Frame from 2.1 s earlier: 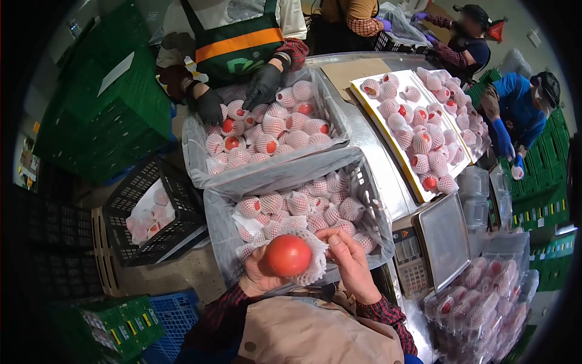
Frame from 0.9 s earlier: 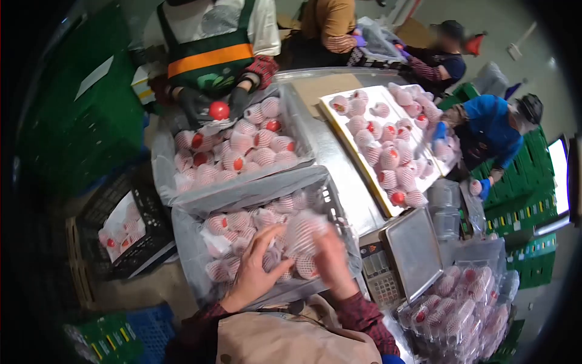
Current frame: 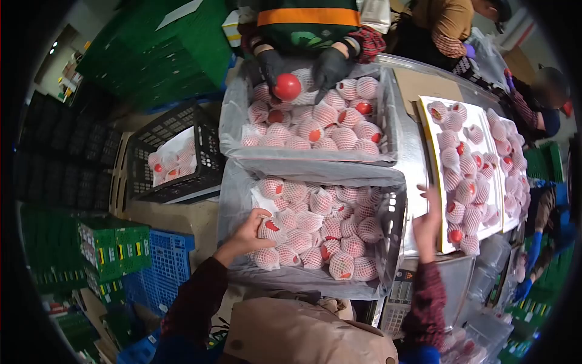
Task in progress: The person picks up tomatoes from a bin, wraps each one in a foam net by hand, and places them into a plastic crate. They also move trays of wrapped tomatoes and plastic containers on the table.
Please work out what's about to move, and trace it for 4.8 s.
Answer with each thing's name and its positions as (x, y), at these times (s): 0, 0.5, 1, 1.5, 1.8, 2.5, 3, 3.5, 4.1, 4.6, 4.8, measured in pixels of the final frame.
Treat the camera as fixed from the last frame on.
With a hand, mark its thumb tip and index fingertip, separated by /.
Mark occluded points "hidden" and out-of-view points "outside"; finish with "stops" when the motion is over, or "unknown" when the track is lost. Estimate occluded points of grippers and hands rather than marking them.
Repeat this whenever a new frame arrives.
tomato in white foam net: (270, 228) (306, 240) (307, 264) (315, 255) (323, 261) (301, 260) (314, 255) (309, 258) (302, 254) (310, 262) (323, 258)
left hand: (274, 243)/(272, 216) (297, 249)/(310, 229) (289, 274)/(307, 244) (307, 270)/(306, 236) (283, 237)/(287, 234) (283, 248)/(303, 248) (282, 248)/(288, 237) (286, 258)/(301, 239) (296, 265)/(299, 229) (301, 266)/(305, 234) (302, 267)/(308, 233)
right hand: (413, 205)/(421, 189) (309, 259)/(313, 246) (346, 233)/(334, 237) (311, 267)/(324, 239) (358, 252)/(316, 251) (291, 276)/(313, 251) (337, 259)/(325, 241) (332, 253)/(320, 248) (357, 260)/(356, 248) (321, 277)/(336, 270) (343, 267)/(365, 258)

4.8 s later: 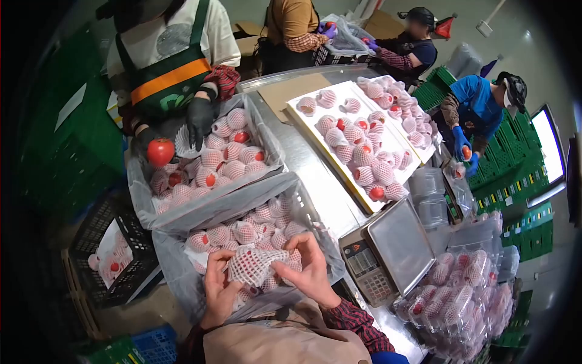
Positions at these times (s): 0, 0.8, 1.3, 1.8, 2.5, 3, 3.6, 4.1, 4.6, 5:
tomato in white foam net: (252, 266) (383, 152) (402, 158) stops
tomato in white foam net: (198, 241) (198, 241) (202, 242) (224, 262) (244, 268) (252, 280) (246, 274) (338, 204) (400, 170) (400, 171)
left hand: (245, 283)/(232, 253) (206, 254)/(191, 243) (207, 239)/(200, 238) (229, 270)/(222, 246) (249, 288)/(230, 259) (261, 303)/(247, 270) (251, 280)/(243, 257) (266, 262)/(257, 235) (228, 245)/(210, 230) (224, 236)/(203, 227)
right hand: (274, 265)/(286, 249) (377, 153)/(385, 142) (325, 205)/(320, 196) (246, 254)/(247, 253) (256, 262)/(247, 250) (265, 258)/(263, 276) (265, 276)/(272, 266) (333, 204)/(346, 191) (400, 174)/(403, 168) (371, 192)/(370, 183)

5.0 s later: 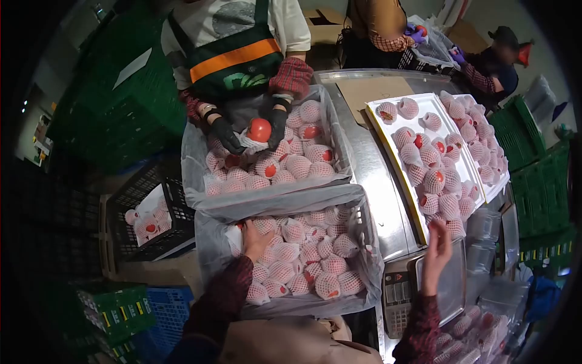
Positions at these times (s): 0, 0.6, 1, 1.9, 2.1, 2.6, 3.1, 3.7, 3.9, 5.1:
tomato in white foam net: (263, 227) (264, 277) (266, 282) (300, 298) (291, 301) (282, 296) (290, 293) (194, 261) (137, 220) hidden
left hand: (270, 230)/(251, 216) (264, 284)/(272, 265) (246, 309)/(266, 276) (285, 324)/(282, 290) (277, 322)/(280, 288) (269, 309)/(274, 276) (261, 305)/(278, 278) (190, 268)/(185, 246) (145, 231)/(143, 224) (288, 303)/(266, 266)
right hand: (433, 231)/(435, 221) (277, 270)/(279, 263) (299, 270)/(297, 266) (317, 280)/(295, 275) (314, 283)/(295, 289) (286, 304)/(301, 279) (319, 280)/(310, 271) (224, 309)/(225, 304) (268, 290)/(267, 288) (299, 275)/(299, 269)

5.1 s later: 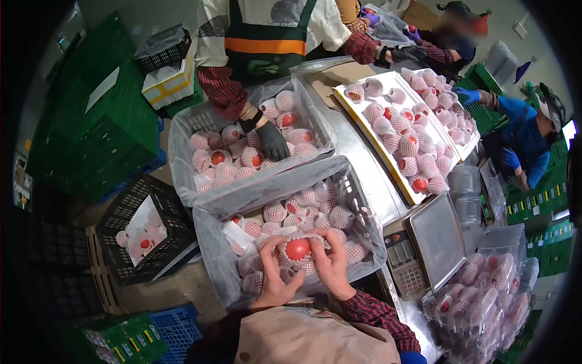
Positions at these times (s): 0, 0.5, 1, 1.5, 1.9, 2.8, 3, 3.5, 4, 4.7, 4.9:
tomato in white foam net: (297, 250) (302, 257) (311, 244) (322, 246) (306, 247) (305, 254) (312, 259) (313, 237) (317, 237) (317, 241) (334, 233)
left hand: (306, 271)/(279, 236) (292, 273)/(305, 250) (307, 265)/(292, 242) (275, 250)/(276, 243) (309, 266)/(295, 241) (299, 271)/(295, 237) (298, 269)/(305, 240) (310, 247)/(303, 227) (306, 235)/(304, 225) (300, 237)/(301, 223) (311, 234)/(314, 221)
right hand: (310, 241)/(309, 235) (334, 232)/(330, 231) (324, 253)/(322, 228) (347, 237)/(323, 222) (330, 245)/(320, 231) (337, 233)/(317, 243) (324, 243)/(306, 241) (329, 248)/(332, 234) (331, 234)/(333, 231) (338, 249)/(336, 230) (339, 250)/(341, 219)

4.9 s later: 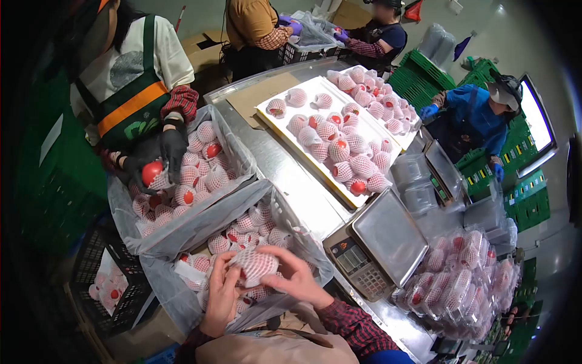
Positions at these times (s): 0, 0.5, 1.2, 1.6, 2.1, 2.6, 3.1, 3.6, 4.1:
tomato in white foam net: (254, 267) (379, 149) stops
tomato in white foam net: hidden (208, 272) (209, 274) (209, 279) (215, 280) (245, 299) (234, 281) (246, 288) (244, 295)
left hand: (237, 268)/(238, 254) (182, 270)/(181, 265) (213, 272)/(207, 267) (205, 280)/(209, 260) (225, 288)/(212, 259) (234, 315)/(238, 283) (245, 297)/(223, 273) (231, 295)/(228, 280) (257, 317)/(234, 288)
right hand: (264, 281)/(259, 250) (376, 156)/(383, 148) (297, 228)/(291, 218) (216, 290)/(212, 264) (244, 268)/(238, 269) (239, 269)/(239, 275) (238, 295)/(236, 266) (259, 270)/(236, 285) (261, 269)/(252, 275)

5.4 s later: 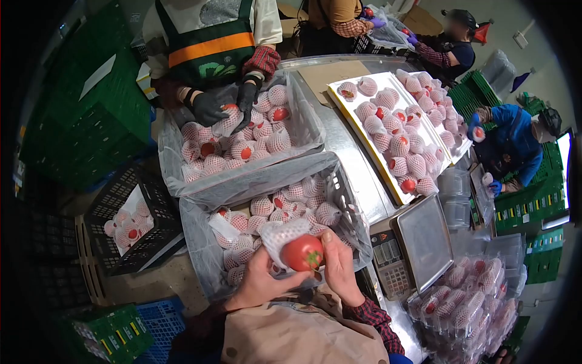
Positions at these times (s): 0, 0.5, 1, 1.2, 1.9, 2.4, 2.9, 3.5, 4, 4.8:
tomato in white foam net: (301, 252) (293, 246) (291, 236) (302, 235) (321, 242) (342, 236) (358, 238) (368, 238) (425, 142) hidden
left hand: (305, 274)/(292, 237) (275, 247)/(288, 230) (289, 247)/(281, 217) (301, 248)/(291, 218) (324, 260)/(316, 231) (339, 254)/(334, 222) (351, 257)/(341, 227) (365, 252)/(358, 222) (331, 235)/(334, 222) (244, 239)/(242, 228)
right hand: (328, 236)/(314, 242) (306, 238)/(290, 239) (336, 237)/(334, 232) (323, 241)/(330, 230) (339, 230)/(352, 216) (385, 229)/(381, 215) (379, 247)/(382, 231) (402, 210)/(397, 205) (417, 146)/(431, 134) (379, 186)/(382, 171)

